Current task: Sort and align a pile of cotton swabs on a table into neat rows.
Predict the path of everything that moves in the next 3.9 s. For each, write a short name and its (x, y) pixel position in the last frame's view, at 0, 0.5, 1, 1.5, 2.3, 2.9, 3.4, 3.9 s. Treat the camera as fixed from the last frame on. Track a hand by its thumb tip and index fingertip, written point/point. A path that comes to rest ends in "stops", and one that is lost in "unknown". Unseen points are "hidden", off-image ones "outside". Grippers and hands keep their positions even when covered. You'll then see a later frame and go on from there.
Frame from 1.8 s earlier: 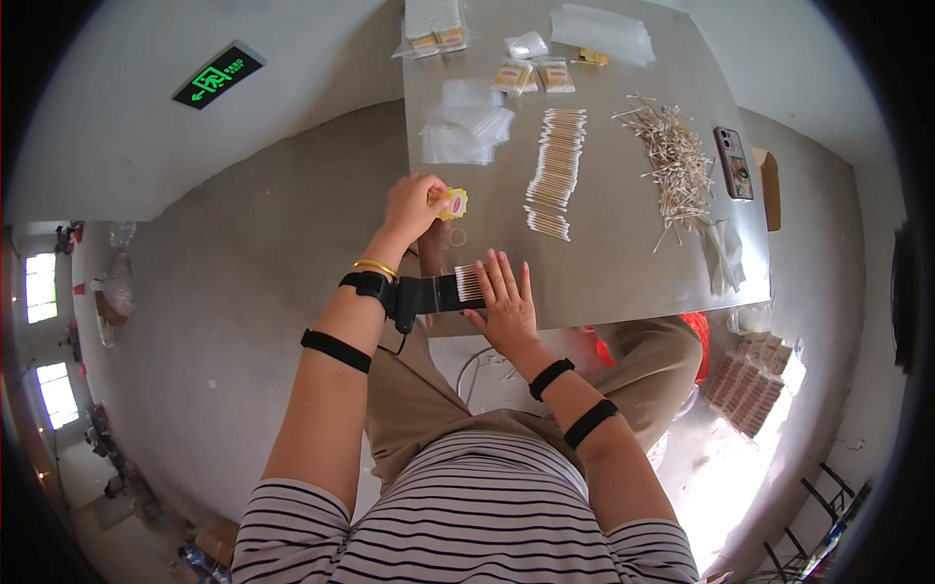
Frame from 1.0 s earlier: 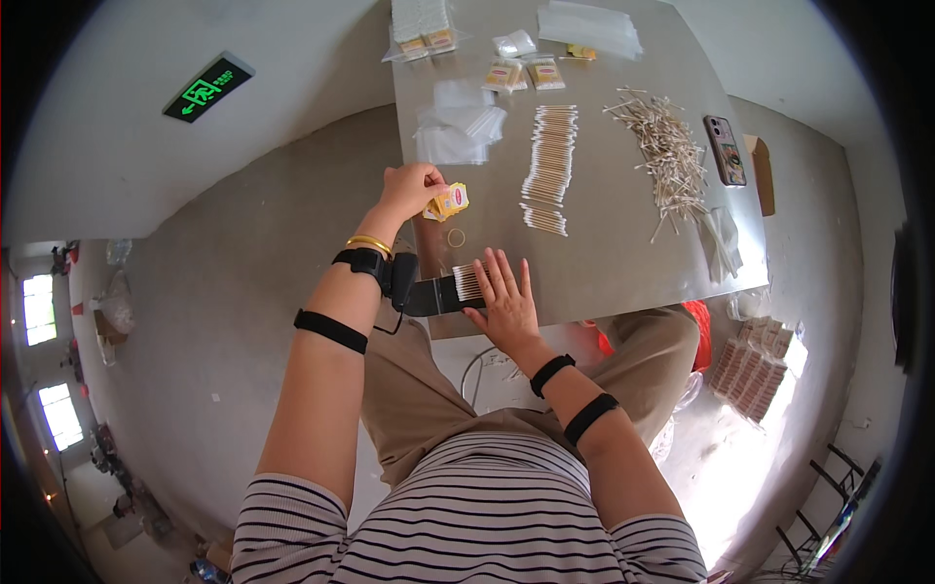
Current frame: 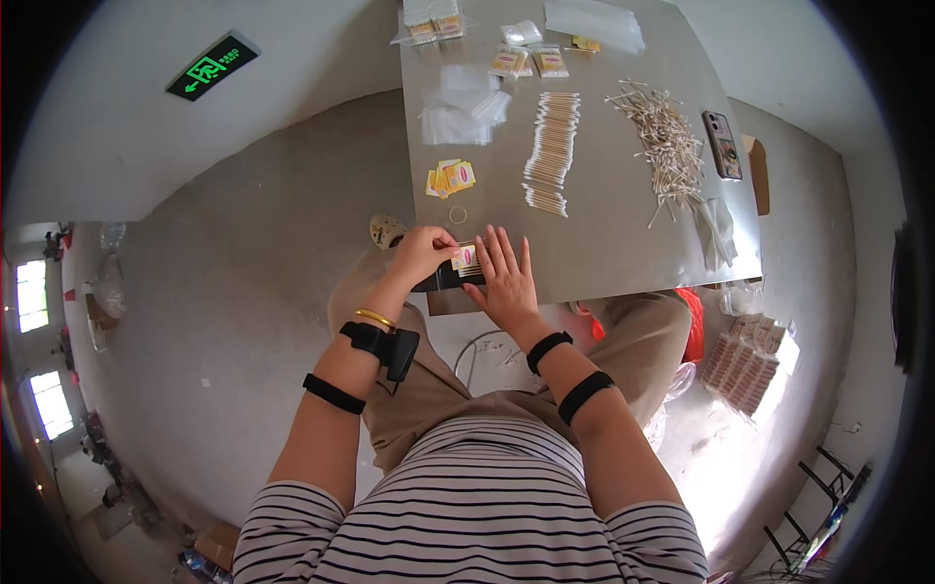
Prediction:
yellow label card: (465, 257) (468, 254) (467, 259) (467, 264) (454, 267) (445, 269) (438, 270) hidden
batch of cotton swabs: (472, 261) (472, 261) (472, 262) (473, 263) (461, 267) (451, 268) (446, 271) (458, 270)
left hand: (458, 252)/(452, 249) (465, 250)/(456, 242) (442, 269)/(440, 254) (448, 279)/(439, 275) (439, 271)/(431, 274) (441, 271)/(432, 277) (419, 270)/(408, 253) (453, 281)/(449, 264)

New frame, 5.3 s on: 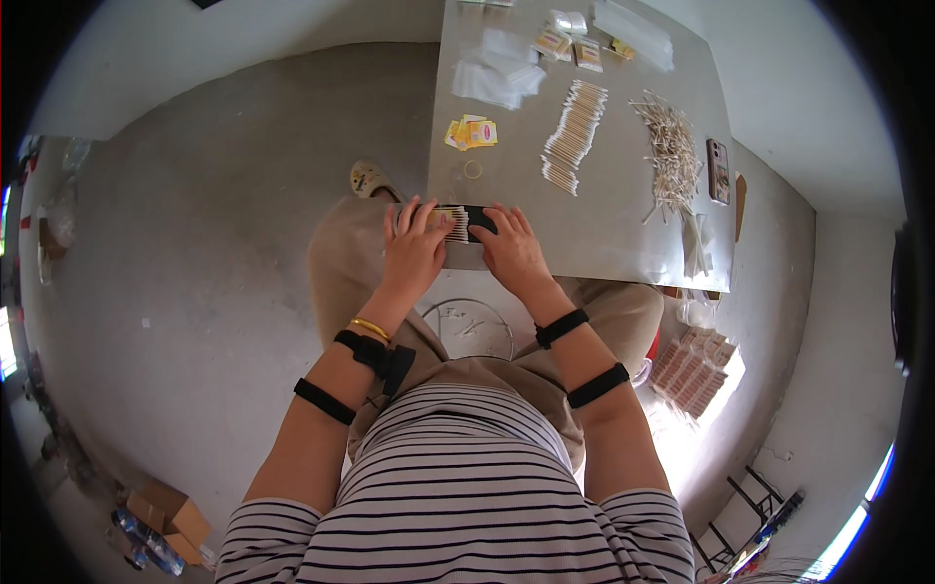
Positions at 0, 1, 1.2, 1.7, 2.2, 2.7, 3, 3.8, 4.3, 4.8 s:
yellow label card: (443, 220) hidden hidden hidden (424, 217) stops
batch of cotton swabs: (451, 223) (453, 223) (451, 225) (446, 225) (440, 226) (436, 224) (433, 225) (432, 223) (421, 222) (421, 222)
left hand: (438, 242)/(451, 225) (444, 243)/(454, 214) (454, 240)/(454, 202) (497, 239)/(492, 194) (398, 193)/(375, 178) (406, 204)/(411, 223) (408, 204)/(412, 226) (414, 204)/(414, 225) (495, 209)/(495, 186) (535, 206)/(540, 175)
right hand: (488, 249)/(473, 229) (497, 252)/(490, 234) (546, 216)/(549, 194) (551, 209)/(555, 185) (468, 251)/(483, 204) (429, 252)/(464, 202) (425, 253)/(458, 202) (430, 250)/(460, 202) (548, 220)/(562, 188) (553, 212)/(564, 184)

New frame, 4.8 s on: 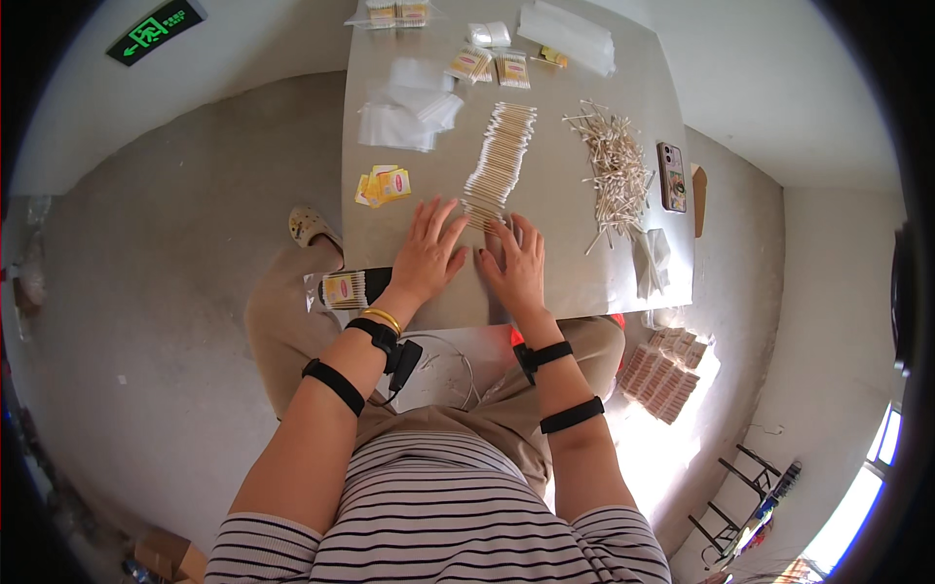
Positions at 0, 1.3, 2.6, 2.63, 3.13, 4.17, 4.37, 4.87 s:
batch of cotton swabs: hidden (481, 209) (480, 210) (481, 211) (482, 213) (467, 238) stops
left hand: (465, 251)/(466, 217) (467, 255)/(467, 216) (467, 254)/(466, 214) (467, 254)/(466, 213) (480, 232)/(480, 195) (463, 254)/(442, 203) (462, 258)/(456, 213) (380, 267)/(364, 222)
right hand: (485, 255)/(494, 223) (487, 216)/(489, 200) (491, 213)/(489, 202) (491, 213)/(489, 202) (522, 236)/(521, 222) (443, 262)/(474, 214) stops

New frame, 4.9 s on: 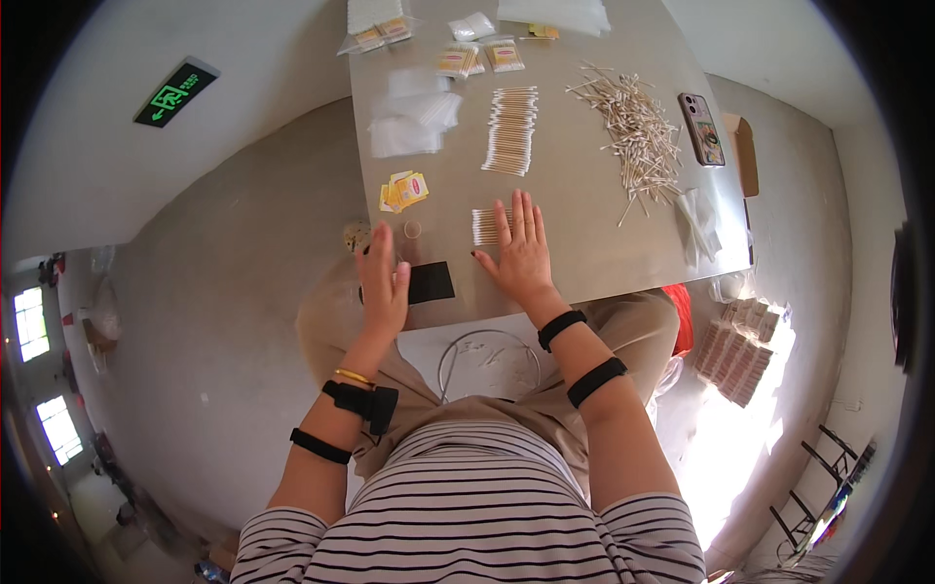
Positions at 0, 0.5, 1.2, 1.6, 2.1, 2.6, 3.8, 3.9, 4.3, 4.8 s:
batch of cotton swabs: (491, 226) (435, 280) (412, 285) (397, 289) (402, 288) (389, 291) stops
left hand: (410, 266)/(389, 228) (362, 269)/(374, 287) (364, 266)/(388, 277) (367, 267)/(387, 284) (365, 272)/(381, 284) (370, 274)/(380, 285) (326, 268)/(342, 279) (371, 249)/(380, 254) (507, 204)/(492, 172) (507, 198)/(495, 159)
right hand: (476, 250)/(501, 199) (433, 299)/(444, 245) (408, 314)/(421, 257) (401, 311)/(417, 257) (415, 313)/(431, 255) (404, 319)/(419, 262) (467, 253)/(472, 218) (494, 220)/(504, 182) (494, 193)/(512, 150) (494, 196)/(507, 155)

